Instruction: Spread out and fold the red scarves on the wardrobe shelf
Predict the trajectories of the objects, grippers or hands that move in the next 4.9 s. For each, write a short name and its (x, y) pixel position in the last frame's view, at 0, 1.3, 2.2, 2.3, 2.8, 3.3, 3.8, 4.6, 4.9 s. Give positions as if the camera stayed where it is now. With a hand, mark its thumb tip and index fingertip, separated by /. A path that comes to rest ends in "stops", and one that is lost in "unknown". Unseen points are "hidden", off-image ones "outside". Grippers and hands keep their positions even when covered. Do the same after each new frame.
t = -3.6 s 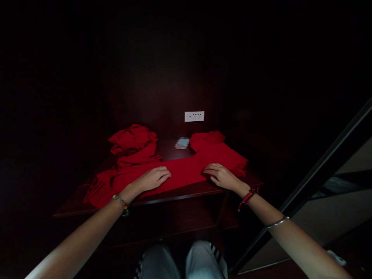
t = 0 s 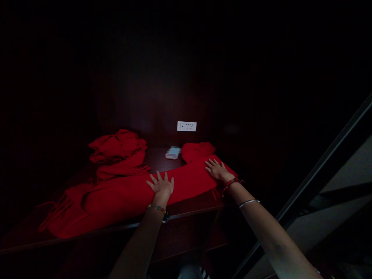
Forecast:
red fringed scarf: (152, 188) (154, 191) (148, 194) (149, 194) (147, 195) (147, 194) (145, 193) stops
left hand: (173, 178)/(165, 173) (152, 188)/(149, 180) (117, 218)/(139, 200) (114, 219)/(139, 201) (119, 214)/(127, 211) (124, 215)/(128, 210) (121, 207)/(129, 206) (85, 200)/(90, 198) (60, 187)/(69, 188)
right hand: (205, 168)/(204, 162) (182, 190)/(179, 181) unknown

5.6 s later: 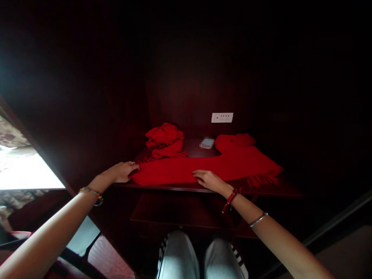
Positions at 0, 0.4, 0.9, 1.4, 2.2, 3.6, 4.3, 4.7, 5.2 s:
left hand: (131, 176)/(140, 172) (174, 180)/(178, 175) (167, 181)/(171, 179) (169, 181)/(171, 181) unknown
right hand: (198, 179)/(191, 177) (199, 178)/(194, 177) (204, 179)/(200, 180) (206, 179)/(201, 180) (205, 176)/(201, 176) (201, 174)/(198, 174) (203, 179)/(201, 180) (203, 180)/(200, 181) (203, 178)/(198, 175)

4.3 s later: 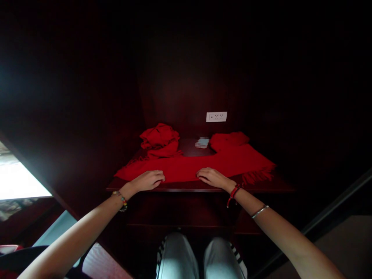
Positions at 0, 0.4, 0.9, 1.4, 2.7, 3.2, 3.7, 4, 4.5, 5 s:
left hand: (161, 181)/(163, 183) (161, 182)/(163, 184) (174, 172)/(177, 167) (169, 166)/(170, 161) unknown
right hand: (200, 178)/(198, 180) (199, 180)/(197, 181) (199, 177)/(195, 176) (190, 169)/(189, 162) (179, 167)/(180, 159) (178, 169)/(179, 163) stops

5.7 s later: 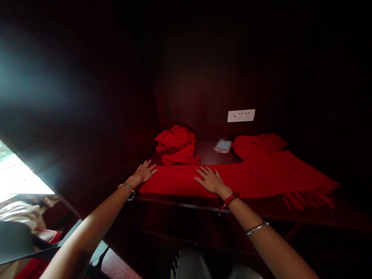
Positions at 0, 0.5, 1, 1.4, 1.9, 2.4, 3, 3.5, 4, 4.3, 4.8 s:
left hand: (156, 171)/(156, 165) (166, 171)/(167, 164) (181, 177)/(184, 170) (183, 181)/(184, 172) (191, 185)/(189, 175) (193, 189)/(192, 177) (195, 180)/(199, 173) (195, 177)/(199, 171) (196, 165)/(200, 159) (200, 166)/(201, 165) (204, 164)/(206, 160)
right hand: (195, 178)/(197, 170) (196, 178)/(198, 171) (193, 178)/(194, 169) (214, 178)/(215, 170) (222, 184)/(222, 174) (220, 186)/(220, 175) (207, 195)/(206, 193) (208, 193)/(200, 187) (205, 191)/(205, 193) (208, 195)/(208, 197) (214, 193)/(213, 194)

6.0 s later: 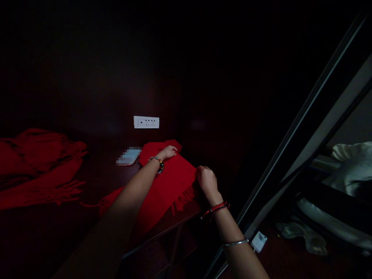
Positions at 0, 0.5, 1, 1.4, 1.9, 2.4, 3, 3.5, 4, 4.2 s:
red fringed scarf: (158, 190) (151, 198) (148, 195) (147, 193) (149, 191) (150, 191) (152, 189) (152, 188) (150, 192) (150, 192)
left hand: (176, 154)/(179, 151) (149, 201)/(151, 187) (116, 218)/(127, 215) (112, 190)/(123, 185) (126, 208)/(136, 200) (155, 188)/(159, 182) (160, 199)/(160, 191) (149, 203)/(154, 199) (121, 226)/(133, 218) (120, 227)/(130, 219)
right hand: (202, 173)/(197, 171) (178, 192)/(168, 186) (164, 205)/(158, 197) (163, 201)/(159, 189) (168, 200)/(163, 199) (168, 184)/(166, 183) (172, 186)/(170, 186) (175, 191)/(175, 192) (171, 203)/(168, 200) (158, 213)/(154, 210)

